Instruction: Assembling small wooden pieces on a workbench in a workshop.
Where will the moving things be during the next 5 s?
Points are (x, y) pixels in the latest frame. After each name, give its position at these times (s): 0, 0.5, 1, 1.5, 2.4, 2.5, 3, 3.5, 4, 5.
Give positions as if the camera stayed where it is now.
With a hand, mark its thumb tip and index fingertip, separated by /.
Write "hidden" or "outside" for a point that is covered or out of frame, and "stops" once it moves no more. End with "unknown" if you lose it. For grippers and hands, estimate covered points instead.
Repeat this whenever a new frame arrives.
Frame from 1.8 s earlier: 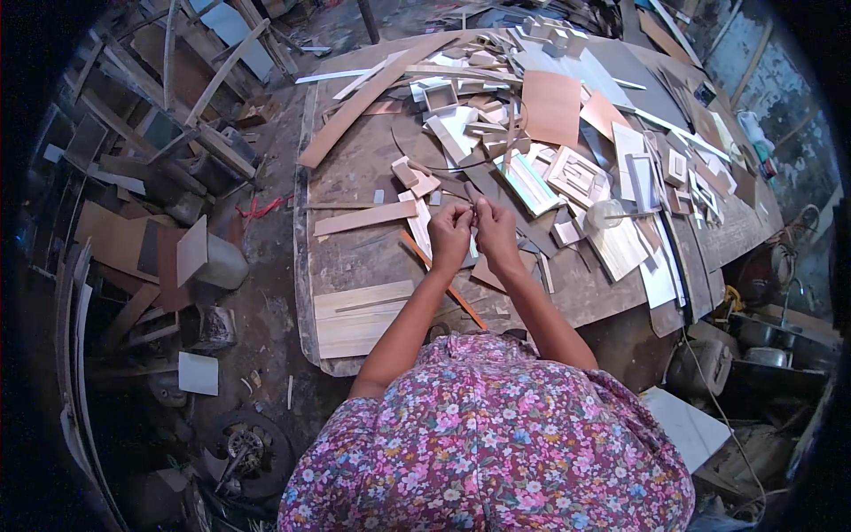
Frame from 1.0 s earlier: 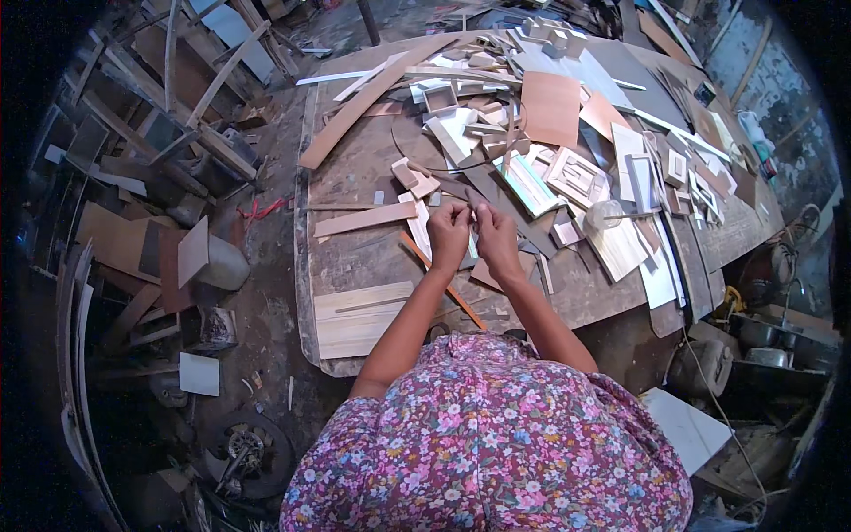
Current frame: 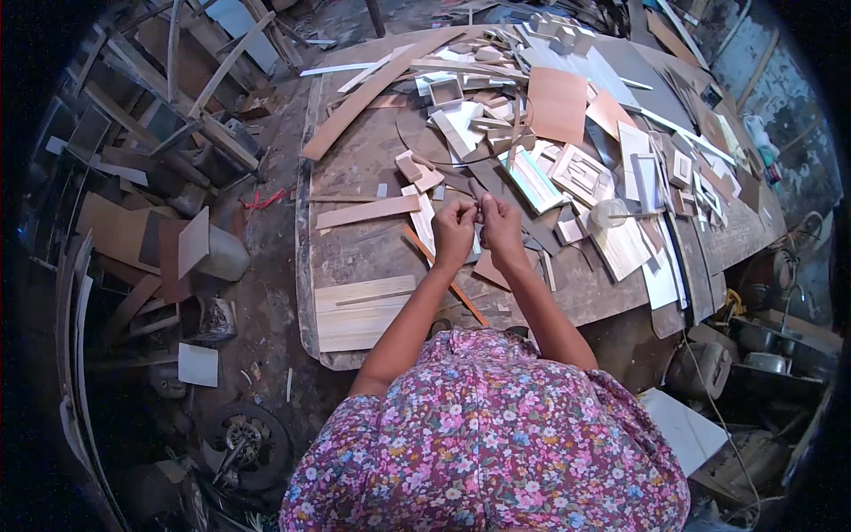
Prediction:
small brown sanding block: (479, 192) (475, 196) (473, 201) (477, 194) (470, 194) (467, 192) (472, 194) (477, 198) (486, 200) (522, 210)
thin dark wooden strip: (505, 222) (506, 224) (506, 226) (504, 222) (431, 252) (430, 251) (430, 249) (426, 244) (429, 251) (469, 260)
left hand: (473, 208)/(473, 211) (468, 208)/(470, 212) (463, 206)/(466, 209) (453, 201)/(453, 199) (463, 208)/(464, 207) (462, 207)/(463, 207) (462, 209)/(463, 208) (468, 206)/(469, 204) (482, 216)/(483, 216) (514, 219)/(514, 218)
right hand: (484, 196)/(471, 211) (483, 197)/(471, 215) (482, 203)/(471, 218) (484, 202)/(481, 197) (479, 204)/(473, 196) (479, 201)/(474, 195) (480, 202)/(477, 194) (485, 201)/(481, 194) (494, 206)/(489, 202) (531, 212)/(524, 210)

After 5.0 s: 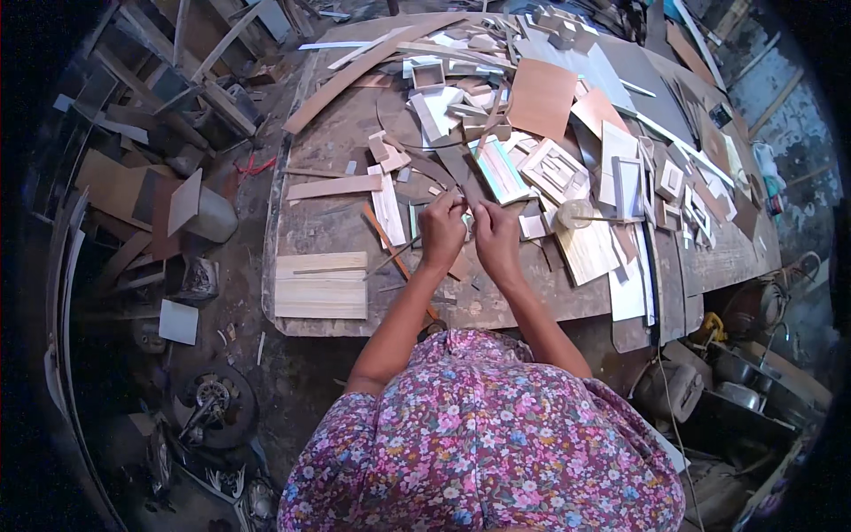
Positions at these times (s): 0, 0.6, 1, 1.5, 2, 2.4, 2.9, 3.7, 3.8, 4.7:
small brown sanding block: (472, 198) (489, 196) (488, 192) (483, 192) (479, 182) (493, 167) (491, 173) (478, 148) (476, 146) (486, 163)
thin dark wooden strip: (414, 242) (428, 240) (429, 240) (427, 238) (435, 240) (435, 233) (478, 210) (462, 213) (466, 207) (478, 204)
left hand: (464, 206)/(464, 205) (480, 205)/(480, 205) (480, 203)/(479, 203) (476, 201)/(475, 200) (473, 197)/(475, 195) (468, 191)/(469, 186) (473, 194)/(439, 163) (471, 214)/(475, 214) (478, 224)/(480, 222) (453, 176)/(454, 176)
right hand: (480, 201)/(476, 198) (500, 202)/(492, 201) (496, 197)/(488, 203) (493, 198)/(484, 200) (491, 187)/(484, 190) (491, 174)/(487, 170) (485, 183)/(487, 177) (475, 162)/(478, 152) (471, 159)/(475, 147) (484, 177)/(483, 165)

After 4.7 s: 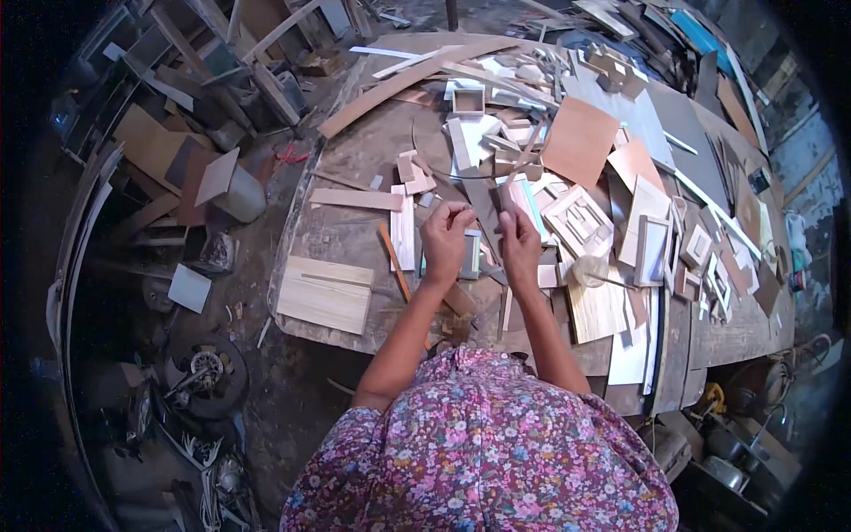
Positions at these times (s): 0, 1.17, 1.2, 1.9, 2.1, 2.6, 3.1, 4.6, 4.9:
small brown sanding block: (507, 203) (478, 211) (474, 214) (469, 221) (480, 209) (482, 219) stops
left hand: (469, 211)/(470, 211) (474, 223)/(473, 225) (470, 221)/(470, 223) (463, 226)/(465, 227) (469, 225)/(472, 227) stops
right hand: (501, 217)/(504, 205) (481, 227)/(481, 202) (481, 227)/(481, 203) (477, 233)/(480, 212) (484, 223)/(488, 206) (487, 229)/(490, 207) (480, 229)/(482, 211) stops

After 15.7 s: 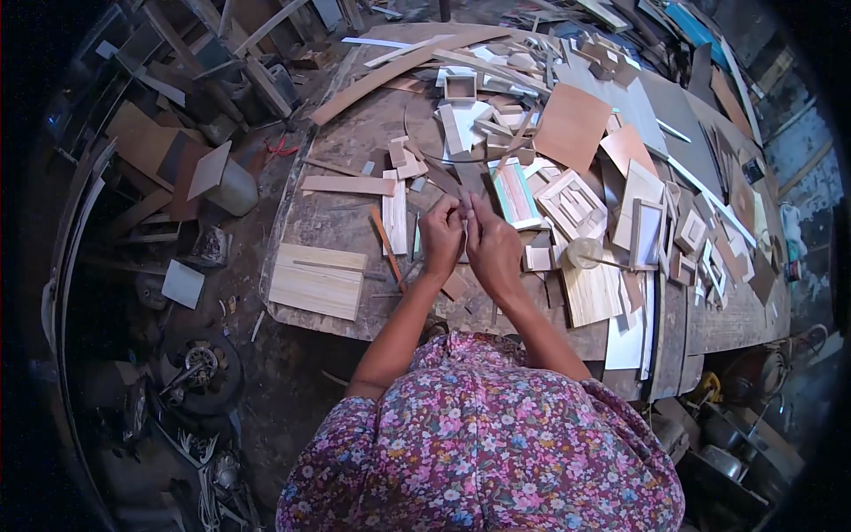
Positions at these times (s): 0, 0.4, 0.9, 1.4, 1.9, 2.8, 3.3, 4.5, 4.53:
small brown sanding block: (465, 202) (471, 193) (462, 204) (464, 193) (466, 202) (473, 197) (461, 191) (426, 198) (426, 200)
left hand: (461, 204)/(460, 208) (465, 207)/(464, 209) (459, 210)/(458, 212) (460, 206)/(460, 211) (460, 207)/(464, 210) (462, 207)/(464, 209) (454, 214)/(457, 215) (404, 264)/(412, 264) (399, 265)/(408, 264)
right hand: (472, 209)/(473, 193) (474, 204)/(473, 188) (467, 215)/(471, 198) (470, 207)/(472, 190) (473, 215)/(475, 197) (485, 208)/(485, 189) (470, 206)/(470, 190) (419, 210)/(425, 205) (419, 211)/(423, 205)

